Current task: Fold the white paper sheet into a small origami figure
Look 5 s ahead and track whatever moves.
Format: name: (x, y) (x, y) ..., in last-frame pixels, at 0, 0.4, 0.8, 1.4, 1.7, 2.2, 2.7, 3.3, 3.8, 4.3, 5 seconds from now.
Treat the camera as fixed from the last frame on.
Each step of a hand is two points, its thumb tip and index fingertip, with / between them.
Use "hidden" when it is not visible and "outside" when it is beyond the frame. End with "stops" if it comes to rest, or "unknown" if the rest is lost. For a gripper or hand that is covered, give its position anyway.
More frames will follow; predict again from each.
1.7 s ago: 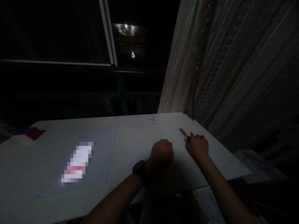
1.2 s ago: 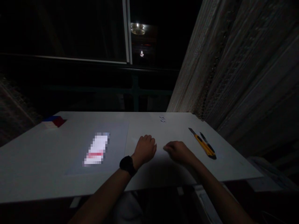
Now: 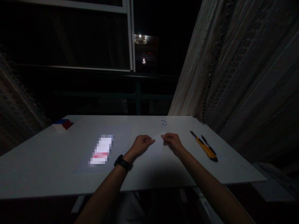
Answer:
folded white paper sheet: (156, 146) (159, 141) (158, 136) (159, 134) (163, 131) (153, 144) (153, 145) (153, 140) (157, 140) stops
left hand: (155, 140)/(152, 144) (154, 140)/(151, 144) (151, 136)/(150, 139) (150, 139)/(151, 135) (149, 139)/(149, 131) (152, 137)/(154, 141) (148, 134)/(149, 135) (146, 133)/(145, 132) (151, 135)/(150, 133) (149, 134)/(148, 133) (150, 138)/(150, 132)
right hand: (161, 137)/(163, 141) (167, 133)/(166, 137) (161, 139)/(164, 144) (164, 135)/(164, 139) (168, 132)/(169, 135) (161, 142)/(158, 140) (158, 149)/(156, 144) (164, 141)/(164, 141) (162, 137)/(164, 139) (161, 137)/(162, 131) (154, 139)/(156, 133)

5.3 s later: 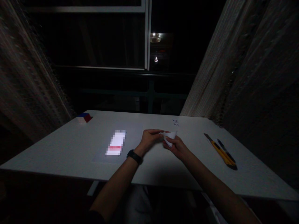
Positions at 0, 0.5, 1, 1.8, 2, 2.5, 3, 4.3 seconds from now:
folded white paper sheet: (170, 137) (170, 137) (172, 137) (172, 136) (172, 136) (173, 135) (173, 135) (169, 131)
right hand: (166, 138)/(168, 133) (166, 138)/(168, 132) (167, 138)/(169, 131) (167, 137)/(170, 131) (167, 138)/(170, 130) (169, 136)/(174, 128) (168, 137)/(173, 129) (167, 137)/(170, 133)

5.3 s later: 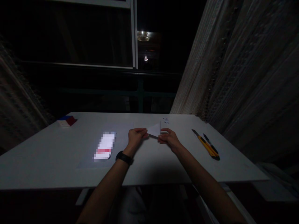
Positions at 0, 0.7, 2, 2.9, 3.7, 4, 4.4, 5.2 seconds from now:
folded white paper sheet: (155, 130) (158, 131) (156, 135) (156, 136) stops
left hand: (149, 130)/(146, 130) (151, 131)/(149, 130) (153, 133)/(152, 130) (152, 133)/(152, 132) (153, 134)/(153, 132) stops
right hand: (158, 137)/(161, 131) (159, 137)/(163, 130) (158, 137)/(162, 130) (159, 135)/(163, 130) (161, 134)/(165, 128) stops

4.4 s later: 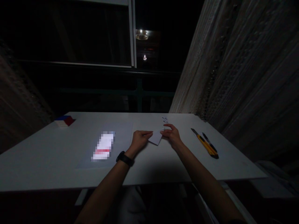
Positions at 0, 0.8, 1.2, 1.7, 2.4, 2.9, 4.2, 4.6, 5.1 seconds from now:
folded white paper sheet: (156, 138) (156, 137) (157, 138) (157, 138) (158, 138) (158, 139) (155, 142) (153, 147) (159, 140)
left hand: (153, 134)/(153, 132) (153, 135)/(153, 133) (154, 135)/(153, 133) (154, 135)/(154, 133) (154, 135)/(154, 133) (154, 135)/(154, 134) (156, 136)/(155, 139) (152, 133)/(152, 135) (152, 134)/(152, 135)
right hand: (161, 132)/(165, 126) (162, 132)/(166, 126) (163, 131)/(167, 127) (163, 132)/(167, 126) (165, 131)/(168, 126) (166, 130)/(170, 126) (157, 133)/(160, 138) (153, 140)/(154, 142) (158, 132)/(160, 135)

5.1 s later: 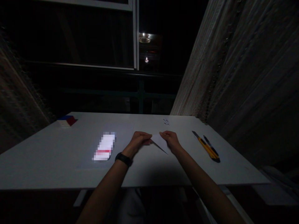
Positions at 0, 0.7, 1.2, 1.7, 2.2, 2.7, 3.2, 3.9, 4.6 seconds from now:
folded white paper sheet: (160, 142) (164, 144) (163, 141) (162, 153) (159, 151) (159, 145) (157, 135) (153, 147) (149, 140)
left hand: (153, 136)/(152, 137) (156, 143)/(155, 145) (153, 134)/(153, 138) (156, 140)/(154, 145) (153, 138)/(152, 142) (150, 133)/(150, 138) (147, 129)/(148, 133) (154, 137)/(152, 141) (148, 131)/(145, 136)
right hand: (159, 134)/(161, 137) (161, 135)/(164, 138) (164, 132)/(165, 135) (157, 142)/(158, 143) (163, 144)/(162, 145) (168, 139)/(166, 141) (162, 133)/(163, 135) (157, 143)/(157, 142) (165, 135)/(164, 135)

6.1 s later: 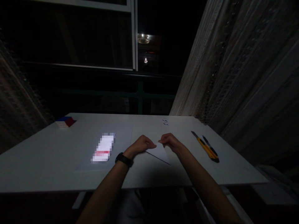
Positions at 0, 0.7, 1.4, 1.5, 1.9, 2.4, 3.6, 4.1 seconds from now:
folded white paper sheet: (160, 153) (159, 143) (161, 140) (161, 140) (162, 138) (162, 137) (156, 138) (156, 139)
left hand: (158, 146)/(153, 150) (153, 138)/(151, 143) (152, 135)/(152, 141) (153, 138)/(153, 142) (153, 140)/(154, 143) (151, 134)/(150, 133) (149, 134)/(151, 134) (151, 135)/(152, 136)
right hand: (160, 142)/(163, 142) (160, 135)/(163, 139) (163, 131)/(165, 136) (162, 132)/(164, 136) (164, 131)/(165, 135) (166, 129)/(167, 134) (165, 140)/(160, 131) (163, 139)/(159, 135)

